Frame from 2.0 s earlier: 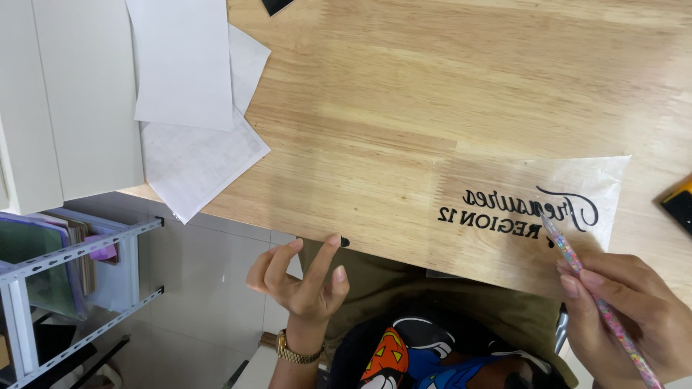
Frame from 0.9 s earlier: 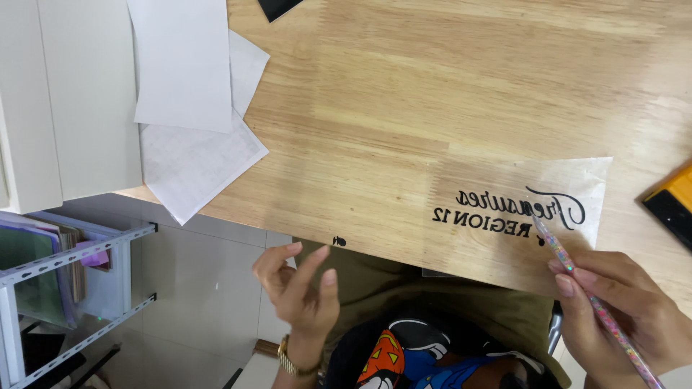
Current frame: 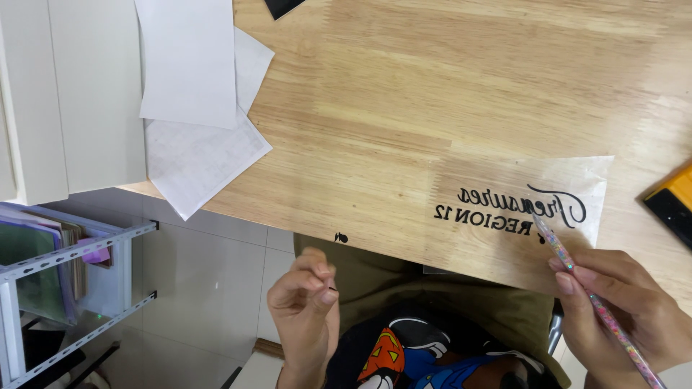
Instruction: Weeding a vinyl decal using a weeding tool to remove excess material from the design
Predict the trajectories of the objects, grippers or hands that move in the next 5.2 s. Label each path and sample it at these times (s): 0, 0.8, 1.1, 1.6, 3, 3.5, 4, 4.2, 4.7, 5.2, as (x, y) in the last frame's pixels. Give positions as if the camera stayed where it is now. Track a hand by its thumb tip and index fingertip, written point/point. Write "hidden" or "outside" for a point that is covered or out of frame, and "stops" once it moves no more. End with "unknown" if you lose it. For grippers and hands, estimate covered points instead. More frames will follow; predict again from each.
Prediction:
colorful glitter weeding pen: (595, 301) (594, 303) (596, 306) (595, 304) (685, 320) (604, 292) (581, 280) stops
left hand: (337, 291)/(321, 286) (332, 254)/(332, 262) (331, 238)/(339, 245) (338, 239)/(346, 247) (563, 262)/(488, 183) (560, 249)/(489, 183) (556, 247)/(482, 186) stops
right hand: (563, 269)/(581, 277) (563, 273)/(583, 282) (565, 278)/(583, 282) (563, 279)/(582, 282) (651, 308)/(660, 296) (580, 288)/(605, 282) (569, 280)/(583, 262) (564, 279)/(579, 264) stops

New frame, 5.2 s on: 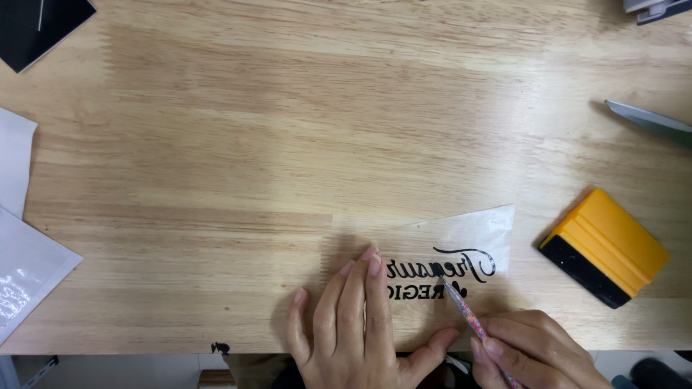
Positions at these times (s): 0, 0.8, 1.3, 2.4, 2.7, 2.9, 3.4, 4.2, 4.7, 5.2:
colorful glitter weeding pen: (489, 346) (495, 342) (492, 342) (493, 346) (497, 350) (504, 355) (518, 371) (526, 368) (538, 370) outside
left hand: (456, 331)/(376, 261) (455, 333)/(386, 256) (455, 332)/(385, 256) (456, 335)/(424, 263) (460, 338)/(424, 264) (466, 335)/(429, 262) (466, 327)/(438, 262) (470, 327)/(447, 265) (477, 346)/(420, 278) (439, 332)/(393, 292)
right hand: (473, 342)/(482, 332) (488, 344)/(487, 328) (484, 342)/(486, 323) (482, 343)/(484, 329) (475, 343)/(488, 339) (478, 344)/(493, 345) (476, 329)/(493, 336) (476, 330)/(500, 335) (497, 352)/(521, 343) outside

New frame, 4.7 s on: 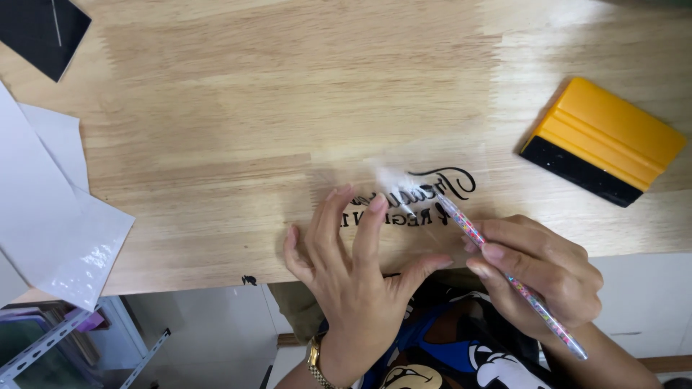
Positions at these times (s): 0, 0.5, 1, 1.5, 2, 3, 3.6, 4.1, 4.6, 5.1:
colorful glitter weeding pen: (509, 277) (598, 308) outside (302, 345) outside (499, 323) (453, 310) (450, 304) (453, 300) (455, 299)
clear decal sheet with black lettering: (399, 205) (397, 226) (373, 240) (307, 275) (347, 244) (357, 251) (370, 234) stops
left hand: (449, 261)/(380, 203) (409, 251)/(353, 217) (381, 266)/(351, 216) (254, 311)/(256, 305) (369, 265)/(324, 242) (364, 276)/(333, 228) (394, 264)/(341, 217) stops
right hand: (471, 265)/(492, 253) (586, 318)/(580, 286) outside/(287, 373) (251, 300)/(247, 262) (250, 388)/(244, 360) (470, 287)/(483, 292) (423, 299)/(436, 290) (427, 292)/(440, 294) (431, 293)/(441, 291) (434, 292)/(442, 291)

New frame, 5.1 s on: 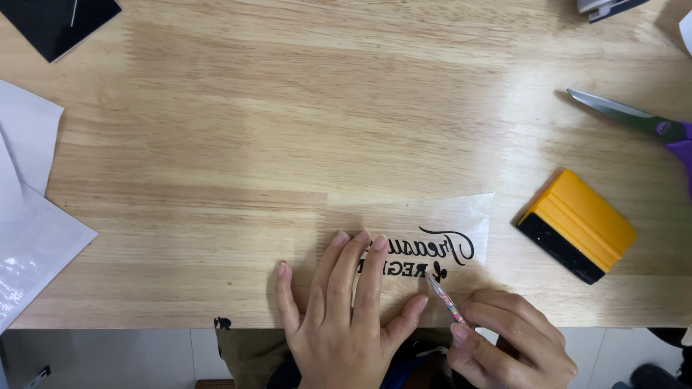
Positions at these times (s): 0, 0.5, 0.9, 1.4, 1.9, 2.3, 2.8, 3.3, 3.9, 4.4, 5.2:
colorful glitter weeding pen: (472, 337) (469, 337) (470, 338) (469, 336) (469, 333) (469, 334) (485, 339) (509, 356) (519, 366) (525, 366) (528, 372)
clear decal sheet with black lettering: (408, 260) (408, 260) (408, 259) (408, 258) (406, 255) (405, 256) (404, 262) (417, 269) (417, 269) (417, 248) (404, 245)
left hand: (426, 295)/(381, 241) (428, 295)/(388, 242) (426, 294)/(414, 246) (425, 288)/(414, 255) (423, 288)/(413, 255) (422, 280)/(421, 257) (426, 297)/(413, 265) outside (399, 308)/(413, 307) (434, 265)/(436, 263) (279, 313)/(281, 308)
right hand: (452, 330)/(458, 329) (446, 331)/(452, 327) (445, 336)/(453, 326) (446, 332)/(455, 325) (445, 333)/(454, 322) (445, 326)/(455, 321) (463, 326)/(469, 323) (474, 308)/(480, 306) (476, 322)/(477, 322) (484, 323)/(480, 317) (485, 333)/(477, 317)

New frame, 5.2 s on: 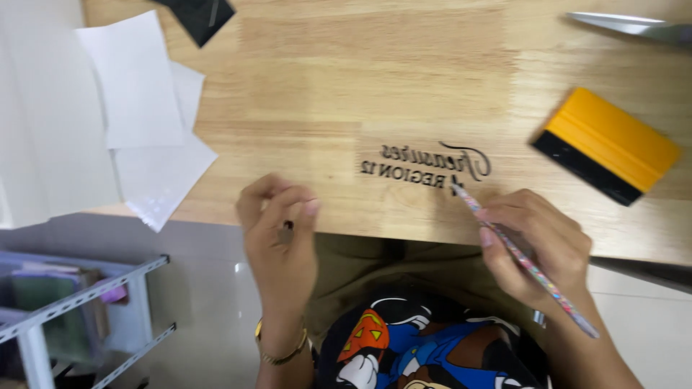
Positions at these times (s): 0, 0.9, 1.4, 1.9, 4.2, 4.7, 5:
colorful glitter weeding pen: (524, 260) (508, 255) (453, 239) (458, 283) (523, 262) (528, 285) (521, 273)
clear decal sheet with black lettering: (426, 174) (426, 174) (420, 152) (447, 141) (392, 198) (392, 198) (392, 183)
left hand: (317, 202)/(319, 201) (285, 224)/(284, 224) unknown
right hand: (484, 227)/(479, 217) (474, 220)/(469, 212) (442, 205)/(434, 213) (427, 264)/(423, 249) (501, 270)/(502, 249) (507, 285)/(493, 274) (508, 275)/(489, 265)

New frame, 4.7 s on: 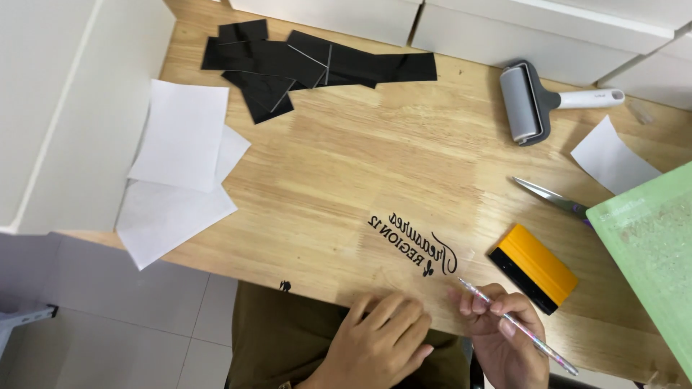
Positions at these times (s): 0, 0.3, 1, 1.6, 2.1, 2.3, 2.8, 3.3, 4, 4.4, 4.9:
colorful glitter weeding pen: (518, 325) (514, 315) (472, 280) (462, 277) (461, 278) (461, 277) (461, 277) (461, 276) (460, 279) (463, 276) (467, 274)
left hand: (431, 341)/(424, 318) (436, 320)/(433, 295) (429, 296)/(432, 290) (427, 293)/(430, 287) (429, 290)/(430, 287) stops
right hand: (502, 326)/(493, 316) (504, 317)/(490, 308) (456, 271)/(466, 272) (449, 274)/(459, 276) (447, 277)/(456, 275) (446, 275)/(456, 275) (449, 276)/(456, 275) (449, 274)/(457, 274) (445, 276)/(453, 277) (449, 274)/(457, 274) (454, 271)/(460, 269)

